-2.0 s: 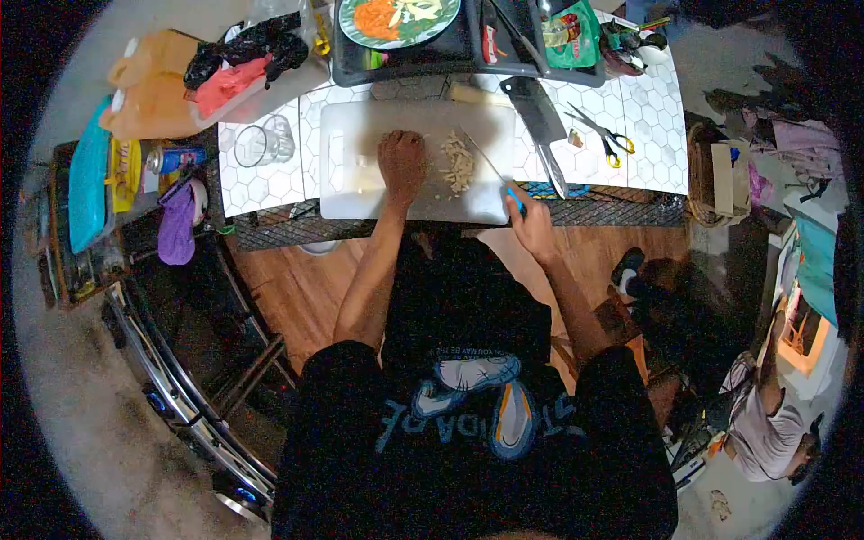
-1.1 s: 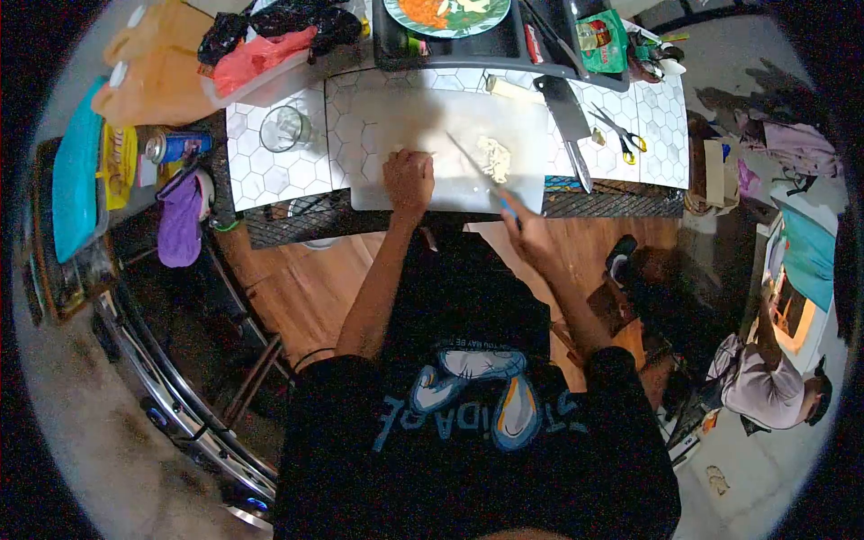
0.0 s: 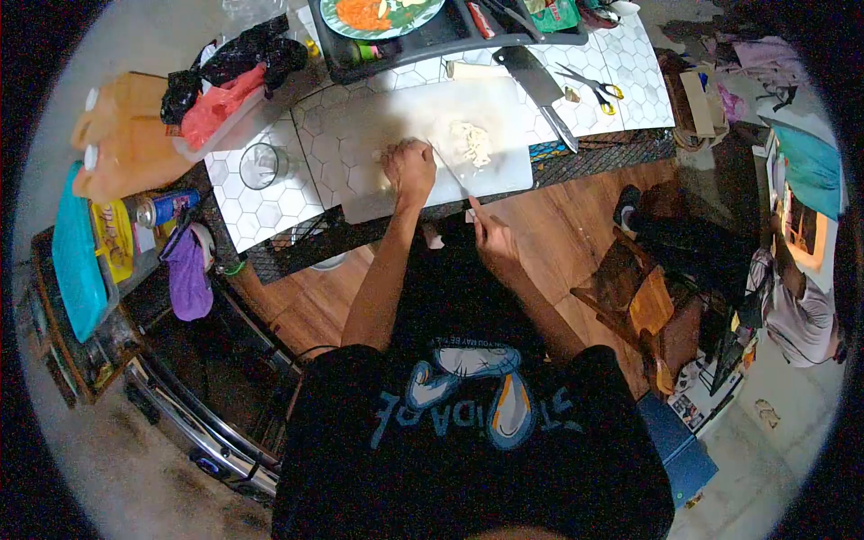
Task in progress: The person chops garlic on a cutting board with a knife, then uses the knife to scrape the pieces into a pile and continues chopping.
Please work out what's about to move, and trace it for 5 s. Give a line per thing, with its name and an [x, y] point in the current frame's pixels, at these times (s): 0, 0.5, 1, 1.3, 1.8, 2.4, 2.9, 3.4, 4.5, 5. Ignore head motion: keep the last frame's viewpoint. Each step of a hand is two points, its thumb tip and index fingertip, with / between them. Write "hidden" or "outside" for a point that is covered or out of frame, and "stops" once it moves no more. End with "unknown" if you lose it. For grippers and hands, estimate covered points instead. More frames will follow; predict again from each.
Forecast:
blue-handled kitchen knife: [459, 185] [459, 184] [453, 185] [453, 186] [465, 181] [491, 168] [491, 164] [461, 181] stops
left hand: [425, 150]/[424, 152] [424, 153]/[423, 158] [421, 152]/[420, 157] [421, 157]/[420, 164] [419, 156]/[419, 160] [468, 158]/[465, 148] [468, 148]/[466, 143] [427, 160]/[424, 154] [431, 151]/[432, 150] [430, 152]/[431, 153]
right hand: [477, 219]/[473, 198] [479, 223]/[475, 201] [474, 225]/[470, 203] [475, 223]/[470, 200] [486, 216]/[481, 194] [504, 200]/[504, 179] [507, 199]/[504, 180] [483, 213]/[477, 192] stops

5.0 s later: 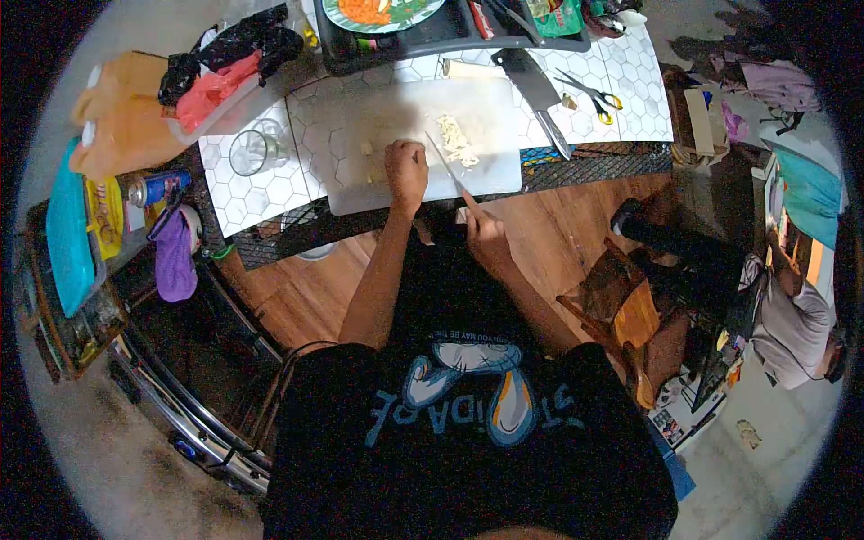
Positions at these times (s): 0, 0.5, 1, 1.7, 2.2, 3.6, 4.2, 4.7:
peeled garlic clove: [366, 147] [366, 147] [366, 147] [374, 151] [418, 155] hidden hidden hidden
left hand: [420, 150]/[421, 150] [419, 152]/[421, 151] [412, 157]/[411, 157] [385, 154]/[379, 150] [423, 159]/[420, 156] stops

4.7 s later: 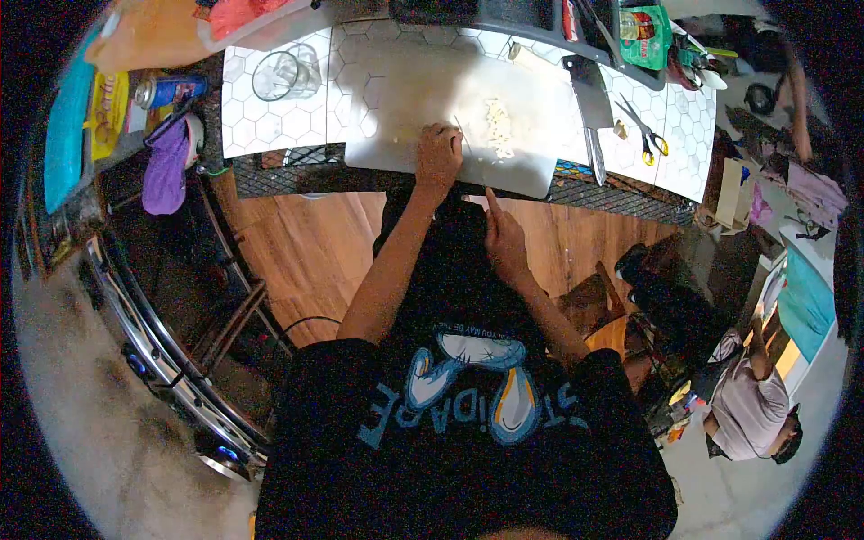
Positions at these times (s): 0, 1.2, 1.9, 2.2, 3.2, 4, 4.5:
blue-handled kitchen knife: [478, 169] [478, 166] [475, 170] [476, 166] [546, 184] [493, 176] [489, 170]
peeled garlic clove: hidden hidden [453, 139] hidden hidden [471, 132] [474, 131]
left hand: [458, 136]/[456, 134] [456, 136]/[454, 133] [456, 136]/[453, 137] [456, 136]/[453, 137] [457, 135]/[456, 136] [479, 130]/[475, 131] [479, 132]/[476, 133]
right hand: [489, 215]/[489, 186] [484, 206]/[487, 179] [480, 210]/[484, 182] [482, 211]/[486, 182] [534, 218]/[541, 204] [484, 213]/[499, 187] [477, 219]/[497, 188]

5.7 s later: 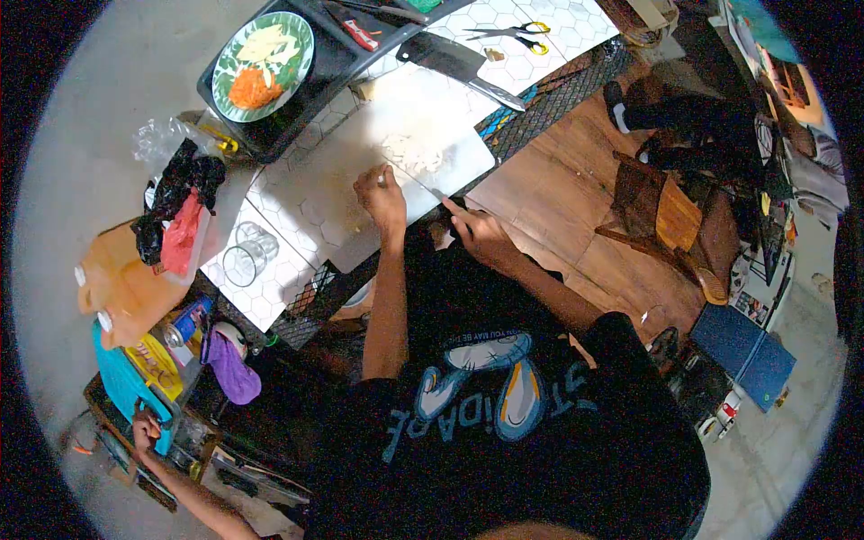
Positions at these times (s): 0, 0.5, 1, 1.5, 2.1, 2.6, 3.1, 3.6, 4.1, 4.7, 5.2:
left hand: [388, 170]/[386, 166] [388, 172]/[387, 169] [384, 172]/[386, 176] [384, 170]/[386, 177] [384, 170]/[386, 172] [387, 171]/[387, 172] [387, 171]/[387, 171] [389, 172]/[388, 170] [389, 177]/[389, 174] [389, 169]/[387, 170] [362, 224]/[351, 224]
right hand: [457, 218]/[446, 196] [455, 225]/[441, 202] [453, 215]/[443, 187] [454, 224]/[441, 199] [445, 211]/[434, 187] [449, 219]/[438, 198] [438, 217]/[429, 194] [452, 223]/[446, 200] [448, 230]/[436, 205] [465, 222]/[456, 198] [465, 220]/[458, 200]

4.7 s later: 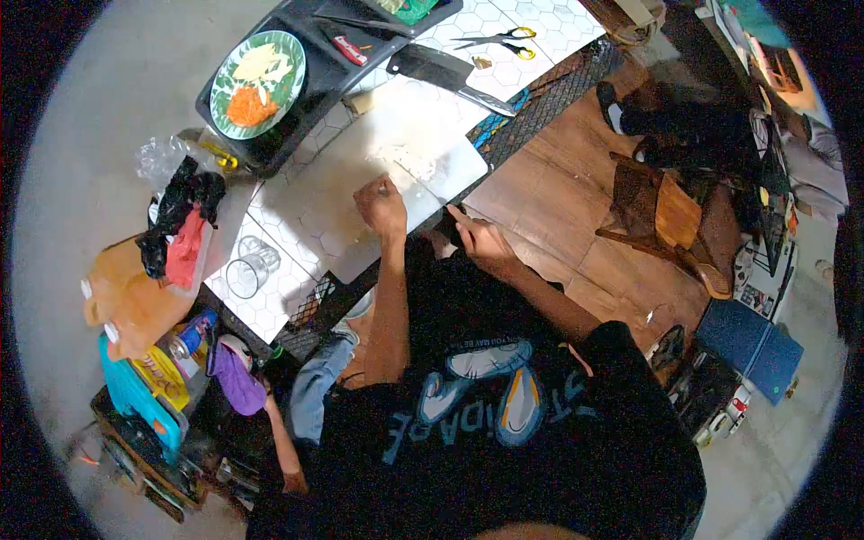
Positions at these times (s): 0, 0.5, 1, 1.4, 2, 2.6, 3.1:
blue-handled kitchen knife: [433, 193] [434, 193] [430, 196] [450, 190] [451, 177] [424, 165] [428, 155]
left hand: [385, 180]/[383, 181] [360, 235]/[349, 235] [362, 231]/[357, 231] [390, 177]/[386, 171] [397, 150]/[393, 142] [390, 138]/[391, 137] [387, 136]/[389, 139]
right hand: [460, 229]/[450, 205] [459, 227]/[452, 207] [458, 233]/[452, 210] [465, 234]/[465, 212] [465, 217]/[465, 195] [444, 199]/[437, 181] [448, 194]/[445, 174]

